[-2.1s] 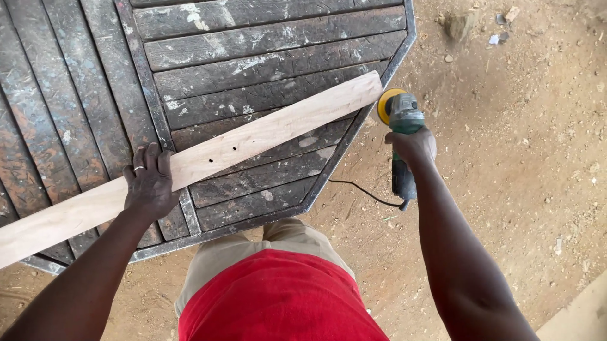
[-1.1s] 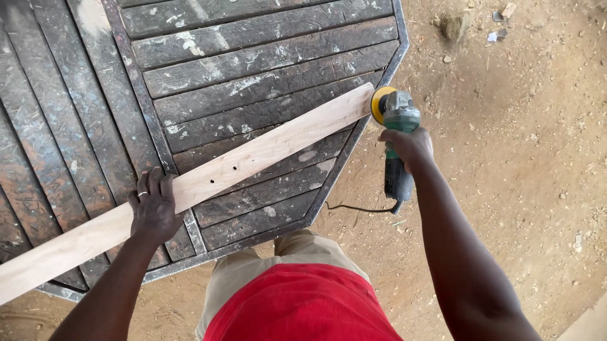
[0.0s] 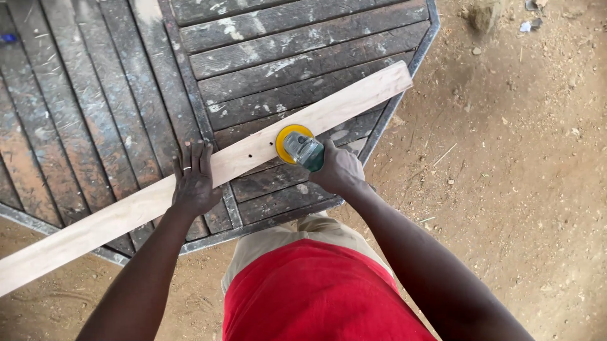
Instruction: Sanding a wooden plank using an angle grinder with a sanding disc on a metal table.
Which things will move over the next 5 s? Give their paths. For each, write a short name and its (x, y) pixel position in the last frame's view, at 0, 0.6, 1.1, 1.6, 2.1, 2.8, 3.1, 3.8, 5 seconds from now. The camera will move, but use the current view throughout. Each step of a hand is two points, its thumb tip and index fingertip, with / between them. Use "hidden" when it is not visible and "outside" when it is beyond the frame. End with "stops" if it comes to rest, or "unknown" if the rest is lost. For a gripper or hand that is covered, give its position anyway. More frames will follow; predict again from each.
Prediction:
long pale wooden plank: (213, 170) (184, 181) (192, 168) (192, 168) (192, 168) (220, 148) (206, 167) (244, 186) (255, 183)
green angle grinder with yellow sanding disc: (307, 152) (236, 194) (327, 183) (371, 252) (435, 259) (503, 238) (516, 195) (485, 160) (461, 146)
left hand: (221, 189)/(209, 145) (199, 237)/(166, 202) (197, 252)/(165, 219) (194, 252)/(164, 221) (281, 216)/(266, 184) (374, 135)/(368, 95) (376, 117)/(368, 77) (397, 109)/(382, 119) (388, 117)/(378, 121)
right hand: (309, 177)/(323, 153) (234, 221)/(255, 193) (308, 204)/(332, 187) (350, 268)/(373, 255) (416, 273)/(433, 261) (484, 244)/(495, 245) (500, 199)/(507, 201) (472, 172)/(471, 170) (454, 157)/(451, 153)

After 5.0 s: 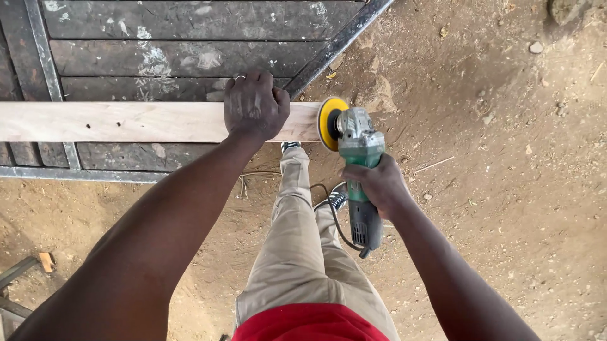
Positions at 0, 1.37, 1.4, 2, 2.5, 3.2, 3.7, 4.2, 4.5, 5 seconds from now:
long pale wooden plank: (156, 122) (166, 120) (165, 123) (166, 120) (168, 121) (166, 113) (165, 113) (166, 112) (168, 111) (170, 110)
green angle grinder with yellow sanding disc: (361, 165) (352, 176) (352, 184) (357, 182) (381, 229) (377, 191) (353, 191) (353, 173) (359, 201) (355, 205)
left hand: (278, 90)/(268, 92) (277, 90)/(268, 91) (277, 89)/(268, 90) (277, 89)/(269, 90) (306, 126)/(314, 99) (291, 146)/(296, 100) (291, 143)/(290, 99) stops
right hand: (341, 176)/(349, 168) (329, 193)/(343, 189) (327, 200)/(340, 196) (333, 195)/(346, 189) (359, 236)/(370, 232) (352, 200)/(363, 193) (330, 206)/(340, 201) (330, 189)/(340, 181) (336, 216)/(347, 210) (329, 222)/(343, 213)

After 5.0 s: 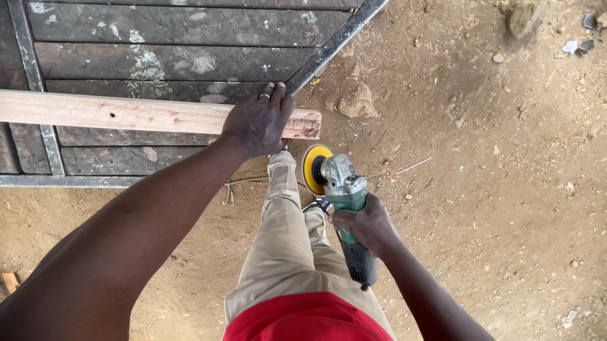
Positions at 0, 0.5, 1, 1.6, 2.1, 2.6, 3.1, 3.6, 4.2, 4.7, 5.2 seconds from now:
long pale wooden plank: (156, 116) (156, 114) (152, 82) (148, 94) (155, 94) (155, 95) (157, 95) (157, 93) (157, 94) (157, 91) (147, 90)
green angle grinder with yellow sanding disc: (348, 202) (349, 208) (358, 203) (357, 160) (338, 200) (341, 154) (341, 181) (339, 191) (342, 172) (343, 160) (345, 214)
left hand: (287, 141)/(285, 103) (285, 140)/(282, 107) (301, 110)/(300, 55) (300, 77)/(288, 84) (279, 56)/(272, 67) (276, 55)/(272, 64) (273, 52)/(267, 57) (274, 51)/(270, 59) (272, 52)/(267, 56) (275, 50)/(271, 58) (299, 83)/(293, 76)
right hand: (325, 218)/(336, 210) (334, 223)/(339, 214) (341, 216)/(347, 209) (331, 171)/(341, 165) (315, 213)/(329, 206) (323, 170)/(332, 164) (324, 198)/(330, 191) (317, 207)/(329, 200) (324, 189)/(325, 177) (321, 175)/(334, 170) (329, 228)/(338, 218)

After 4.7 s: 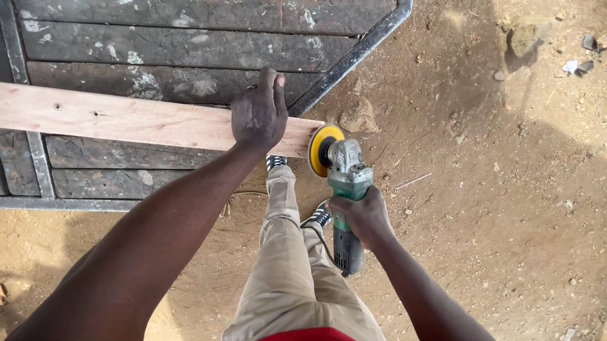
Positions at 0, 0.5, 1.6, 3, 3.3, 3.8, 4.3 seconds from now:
long pale wooden plank: (157, 122) (148, 124) (169, 113) stops
green angle grinder with yellow sanding disc: (349, 189) (351, 244) (359, 199) (352, 198) (354, 190) (351, 203) (353, 216)
left hand: (282, 80)/(276, 86) (307, 115)/(299, 106) (299, 151)/(295, 120) stops
right hand: (327, 205)/(340, 199) (334, 260)/(343, 248) (330, 207)/(342, 203) (330, 217)/(338, 206) (332, 207)/(339, 199) (331, 220)/(340, 212) (328, 233)/(338, 224)

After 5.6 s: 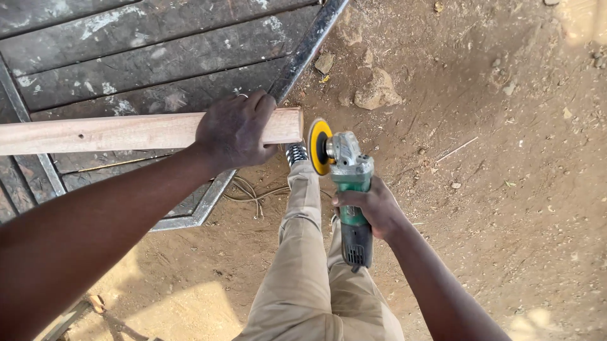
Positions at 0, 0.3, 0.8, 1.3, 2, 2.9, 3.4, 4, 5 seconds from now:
long pale wooden plank: (150, 132) (163, 133) (168, 133) (170, 133) (168, 132) (165, 134) (163, 134) (164, 132) (157, 134)
green angle grinder with yellow sanding disc: (351, 183) (342, 170) (341, 161) (341, 163) (341, 166) (341, 175) (342, 169) (344, 162) (339, 182)
right hand: (331, 203)/(335, 190) (326, 184)/(328, 175) (326, 169)/(327, 162) (322, 179)/(323, 166) (325, 177)/(325, 170) (325, 194)/(325, 184) (327, 191)/(325, 176) (331, 175)/(330, 168) (320, 199)/(322, 186)

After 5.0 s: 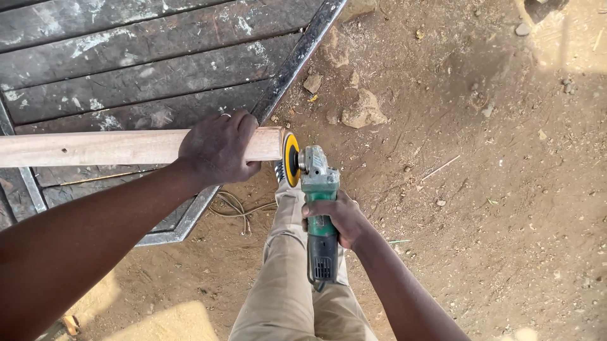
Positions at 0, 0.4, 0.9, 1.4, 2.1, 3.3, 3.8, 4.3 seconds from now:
long pale wooden plank: (140, 147) (130, 149) (128, 147) (127, 147) (126, 147) (114, 120) (117, 114) (118, 112)
green angle grinder with yellow sanding disc: (320, 196) (329, 201) (334, 207) (331, 221) (329, 228) (314, 180) (303, 177) (306, 177)
left hand: (254, 164)/(248, 133) (259, 165)/(246, 132) (258, 167)/(247, 132) (258, 166)/(246, 129) (255, 163)/(247, 131) (254, 141)/(253, 111) (254, 138)/(247, 113) (255, 142)/(245, 117)
right hand: (301, 213)/(304, 201) (314, 228)/(322, 212) (314, 233)/(329, 216) (319, 247)/(324, 230) (306, 249)/(318, 236) (287, 196)/(301, 184) (278, 189)/(292, 190) (281, 192)/(295, 191)

